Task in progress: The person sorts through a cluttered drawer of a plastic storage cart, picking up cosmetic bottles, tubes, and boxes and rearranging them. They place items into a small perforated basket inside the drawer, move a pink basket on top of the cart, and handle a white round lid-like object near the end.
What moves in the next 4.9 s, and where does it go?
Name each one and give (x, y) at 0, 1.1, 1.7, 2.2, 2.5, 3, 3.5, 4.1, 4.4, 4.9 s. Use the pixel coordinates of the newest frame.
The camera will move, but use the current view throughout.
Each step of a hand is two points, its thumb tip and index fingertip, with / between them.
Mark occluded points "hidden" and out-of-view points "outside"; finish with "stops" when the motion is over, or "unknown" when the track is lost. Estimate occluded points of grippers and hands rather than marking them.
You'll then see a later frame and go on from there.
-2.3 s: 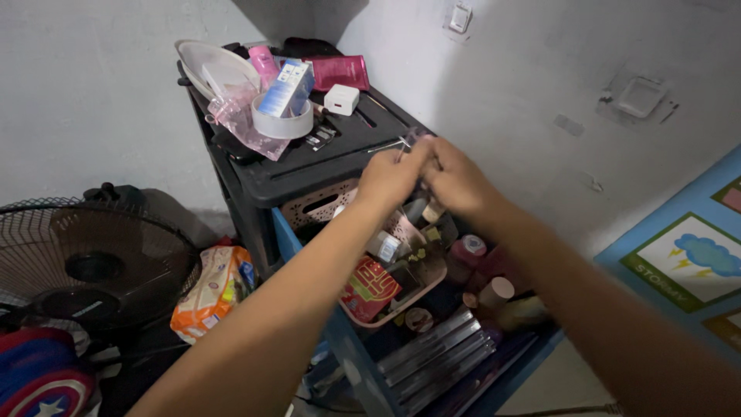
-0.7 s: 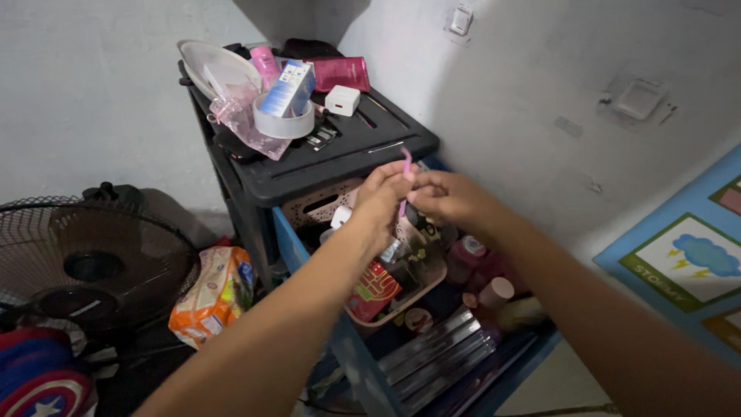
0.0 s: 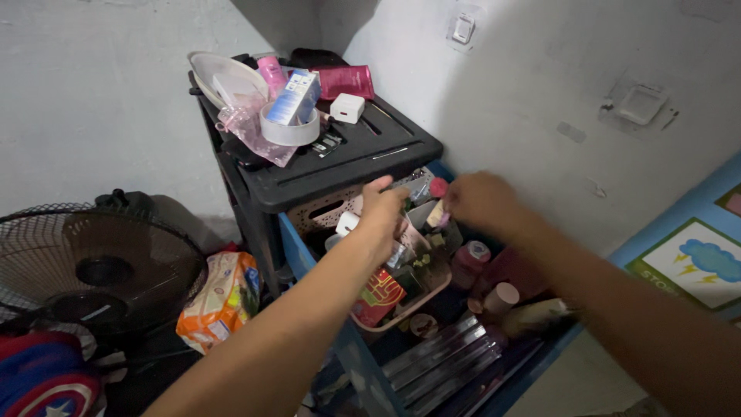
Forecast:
blue and white box: (294, 98) (294, 88) (376, 138) (349, 285) stops
white tape roll: (289, 126) (289, 126) (289, 126) (289, 126) (289, 126) (366, 140) (347, 244) stops
slim pale pink cosmetic tube: hidden hidden hidden hidden hidden hidden (308, 115) (314, 109) (329, 95) (347, 138)
small coral and white lip balm: hidden hidden hidden hidden hidden hidden hidden hidden (332, 99) (332, 115)
left hand: (405, 189)/(389, 177) (300, 114)/(271, 78) (379, 165)/(372, 127) (348, 263)/(363, 266) (337, 178)/(350, 162) (341, 159)/(356, 147) (338, 207)/(335, 201) (328, 147)/(334, 140) (331, 111)/(335, 113) (344, 122)/(349, 122)
right hand: (450, 208)/(452, 206) (412, 176)/(402, 172) (378, 139)/(376, 105) (377, 310)/(368, 287) (382, 259)/(377, 260) (394, 138)/(395, 148) (369, 168)/(369, 173) (324, 127)/(348, 121) (332, 101)/(348, 125) (373, 154)/(386, 168)

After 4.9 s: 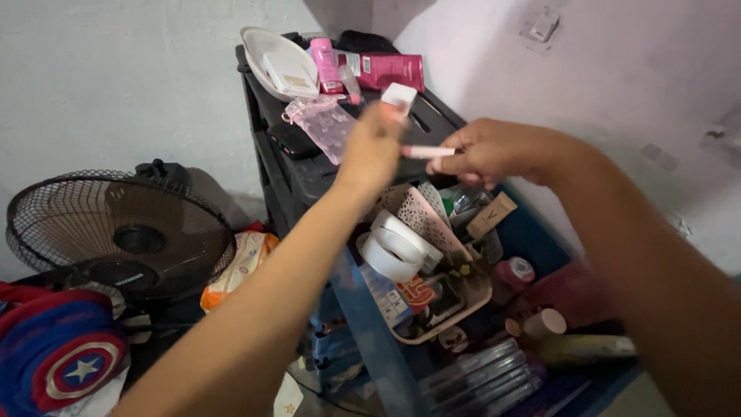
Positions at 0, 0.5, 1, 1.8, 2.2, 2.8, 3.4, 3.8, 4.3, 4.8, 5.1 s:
round white pads: (279, 65) (279, 65) (279, 65) (279, 65) (279, 65) (279, 65) (279, 65) (279, 65) (288, 54) (293, 48) (293, 34)
flat white rectangular case: (289, 74) (289, 74) (289, 74) (289, 74) (289, 74) (289, 74) (289, 74) (289, 74) (304, 74) (316, 74) (320, 64)
pink mesh pouch: (325, 126) (325, 126) (325, 126) (325, 126) (325, 126) (325, 126) (325, 126) (329, 130) (344, 134) stops
slim pale pink cosmetic tube: (430, 152) (437, 139) (495, 217) (494, 220) (479, 224) (468, 222) hidden hidden hidden hidden hidden
small coral and white lip balm: (391, 114) (420, 139) hidden hidden hidden hidden hidden hidden hidden hidden hidden
metal nail clipper: hidden hidden (464, 201) (466, 207) (457, 205) (452, 209) hidden hidden hidden hidden hidden
left hand: (404, 123)/(408, 122) (431, 148)/(440, 158) (472, 212)/(472, 192) (460, 212)/(470, 201) (452, 208)/(463, 195) (447, 212)/(458, 200) (364, 144)/(372, 122) (336, 148)/(283, 113) (299, 65)/(249, 51) (282, 65)/(256, 71) (282, 62)/(259, 62)
right hand: (434, 162)/(444, 178) (430, 137)/(424, 147) (502, 204)/(502, 200) (500, 222)/(495, 211) (478, 220)/(477, 221) (469, 223)/(466, 211) (439, 137)/(444, 138) (342, 138)/(348, 123) (374, 112)/(367, 107) (317, 82)/(331, 63) (314, 93)/(343, 64)

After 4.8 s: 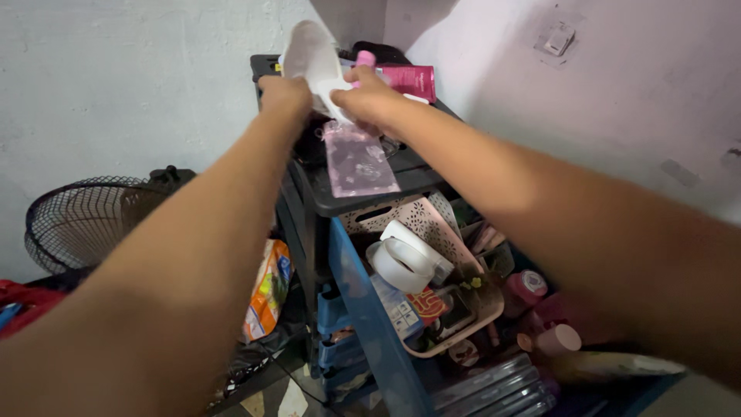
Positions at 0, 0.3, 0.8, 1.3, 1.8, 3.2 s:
round white pads: (314, 67) (315, 55) (338, 68) (424, 140) (446, 186) (328, 134)
flat white rectangular case: (337, 95) (341, 84) (512, 115) (519, 243) (469, 305) (469, 305)
left hand: (300, 82)/(274, 87) (301, 80)/(278, 79) (324, 119)/(303, 103) (385, 173)/(370, 159) (407, 205)/(389, 192) (317, 153)/(316, 136)
right hand: (336, 100)/(350, 81) (333, 110)/(362, 82) (498, 131)/(499, 105) (528, 253)/(526, 230) (480, 232)/(478, 223) (373, 142)/(365, 147)

